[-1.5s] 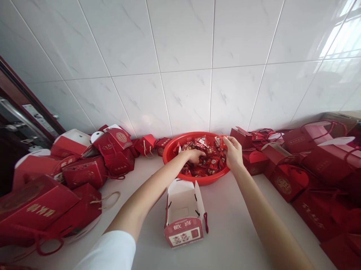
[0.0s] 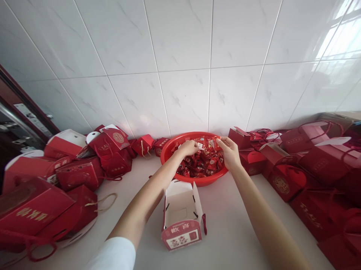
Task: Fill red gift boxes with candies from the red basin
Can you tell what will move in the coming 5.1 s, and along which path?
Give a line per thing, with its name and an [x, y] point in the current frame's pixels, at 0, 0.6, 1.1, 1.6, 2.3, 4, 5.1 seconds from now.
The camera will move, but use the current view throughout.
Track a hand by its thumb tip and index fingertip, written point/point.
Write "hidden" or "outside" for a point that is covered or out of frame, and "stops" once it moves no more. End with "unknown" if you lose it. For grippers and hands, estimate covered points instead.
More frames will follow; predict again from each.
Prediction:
handful of red-wrapped candies: [217, 143] [217, 142] [217, 142] [218, 143] [217, 143] [218, 143] [176, 193]
left hand: [199, 149]/[200, 152] [200, 152]/[196, 154] [206, 140]/[206, 143] [196, 159]/[202, 160] [199, 157]/[204, 154] [199, 159]/[199, 157] [166, 205]/[173, 201]
right hand: [216, 138]/[217, 141] [217, 137]/[218, 140] [218, 136]/[219, 140] [219, 137]/[220, 140] [218, 137]/[219, 140] [217, 137]/[219, 140] [173, 198]/[177, 201]

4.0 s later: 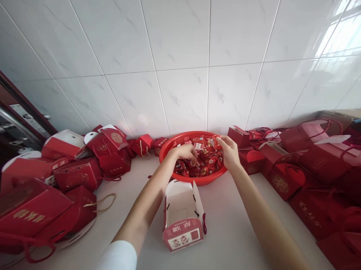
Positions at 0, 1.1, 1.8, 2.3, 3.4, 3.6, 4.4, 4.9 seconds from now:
red gift box with white label: [183, 218] [183, 218] [183, 218] [183, 218] [184, 229] [185, 229] [182, 227] [187, 225]
handful of red-wrapped candies: [216, 143] [174, 194] [167, 221] [166, 248] [166, 248] [166, 248] hidden hidden
left hand: [198, 159]/[197, 157] [164, 205]/[171, 202] [161, 205]/[171, 202] [161, 206]/[171, 201] [173, 224]/[178, 209] [174, 227]/[183, 199] [186, 216]/[189, 192] [188, 214]/[185, 181]
right hand: [216, 137]/[218, 140] [171, 199]/[175, 202] [169, 205]/[171, 210] [173, 198]/[166, 202] [187, 247]/[190, 213] [190, 254]/[191, 209] [187, 268]/[184, 229] [190, 252]/[188, 225]

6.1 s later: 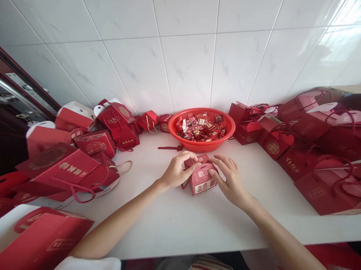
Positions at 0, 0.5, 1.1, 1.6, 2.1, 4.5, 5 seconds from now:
red gift box with white label: [201, 176] [204, 173] [202, 172] [215, 178] [245, 184] hidden hidden
red gift box with gold emblem and cord handles: [59, 168] [59, 168] [59, 168] [59, 168] [59, 168] [59, 168] [100, 170]
left hand: [200, 162]/[197, 163] [201, 168]/[201, 162] [197, 165]/[201, 158] [216, 152]/[220, 146] [262, 160]/[269, 144] [194, 175]/[201, 168] unknown
right hand: [210, 170]/[207, 161] [218, 160]/[212, 157] [223, 155]/[225, 164] [226, 150]/[225, 149] [243, 154]/[239, 145] [236, 182]/[230, 183] [219, 184]/[217, 188]

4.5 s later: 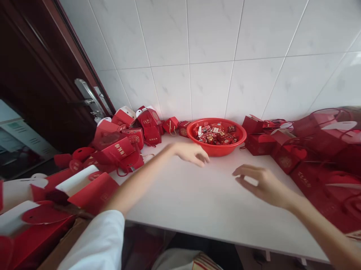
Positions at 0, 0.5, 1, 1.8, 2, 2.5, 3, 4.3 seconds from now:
red gift box with gold emblem and cord handles: [117, 151] [139, 155] [162, 158] [218, 165] [212, 165] [214, 167] [210, 165] [207, 167]
right hand: [238, 177]/[234, 179] [225, 181]/[222, 186] [221, 172]/[214, 170] [224, 174]/[222, 153] [218, 176]/[221, 155] [225, 161]/[224, 156] [212, 166]/[216, 175] [219, 169]/[220, 168]

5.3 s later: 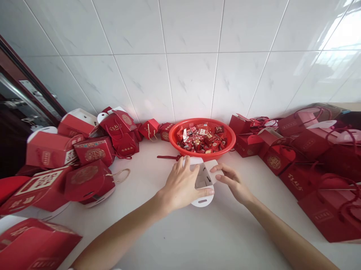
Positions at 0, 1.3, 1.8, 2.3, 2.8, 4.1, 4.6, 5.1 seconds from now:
handful of candies with white patterned packet: hidden [219, 130] [210, 125] [215, 125] [221, 127] [220, 130] [224, 128] [223, 129]
left hand: [213, 190]/[202, 176] [209, 143]/[210, 137] [208, 124]/[213, 125] [212, 128]/[209, 127] [197, 139]/[199, 136] [214, 127]/[214, 125] [207, 152]/[210, 148] [213, 155]/[210, 151]
right hand: [216, 175]/[212, 174] [218, 126]/[218, 124] [215, 124]/[216, 122] [217, 121]/[219, 125] [223, 119]/[226, 123] [218, 122]/[221, 123] [224, 120]/[229, 121] [223, 120]/[227, 120]

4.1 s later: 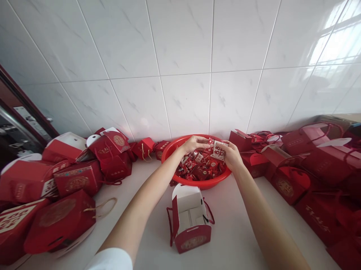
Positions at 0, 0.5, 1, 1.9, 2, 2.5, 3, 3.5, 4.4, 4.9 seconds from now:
left hand: [212, 147]/[212, 144] [206, 174]/[209, 169] [212, 180]/[209, 174] [210, 144]/[209, 146] [209, 144]/[208, 145] [204, 148]/[206, 142] [197, 146]/[203, 142] [199, 145]/[207, 141] [204, 142]/[209, 138] [202, 169]/[206, 158]
right hand: [215, 142]/[219, 142] [223, 139]/[229, 140] [222, 139]/[226, 138] stops

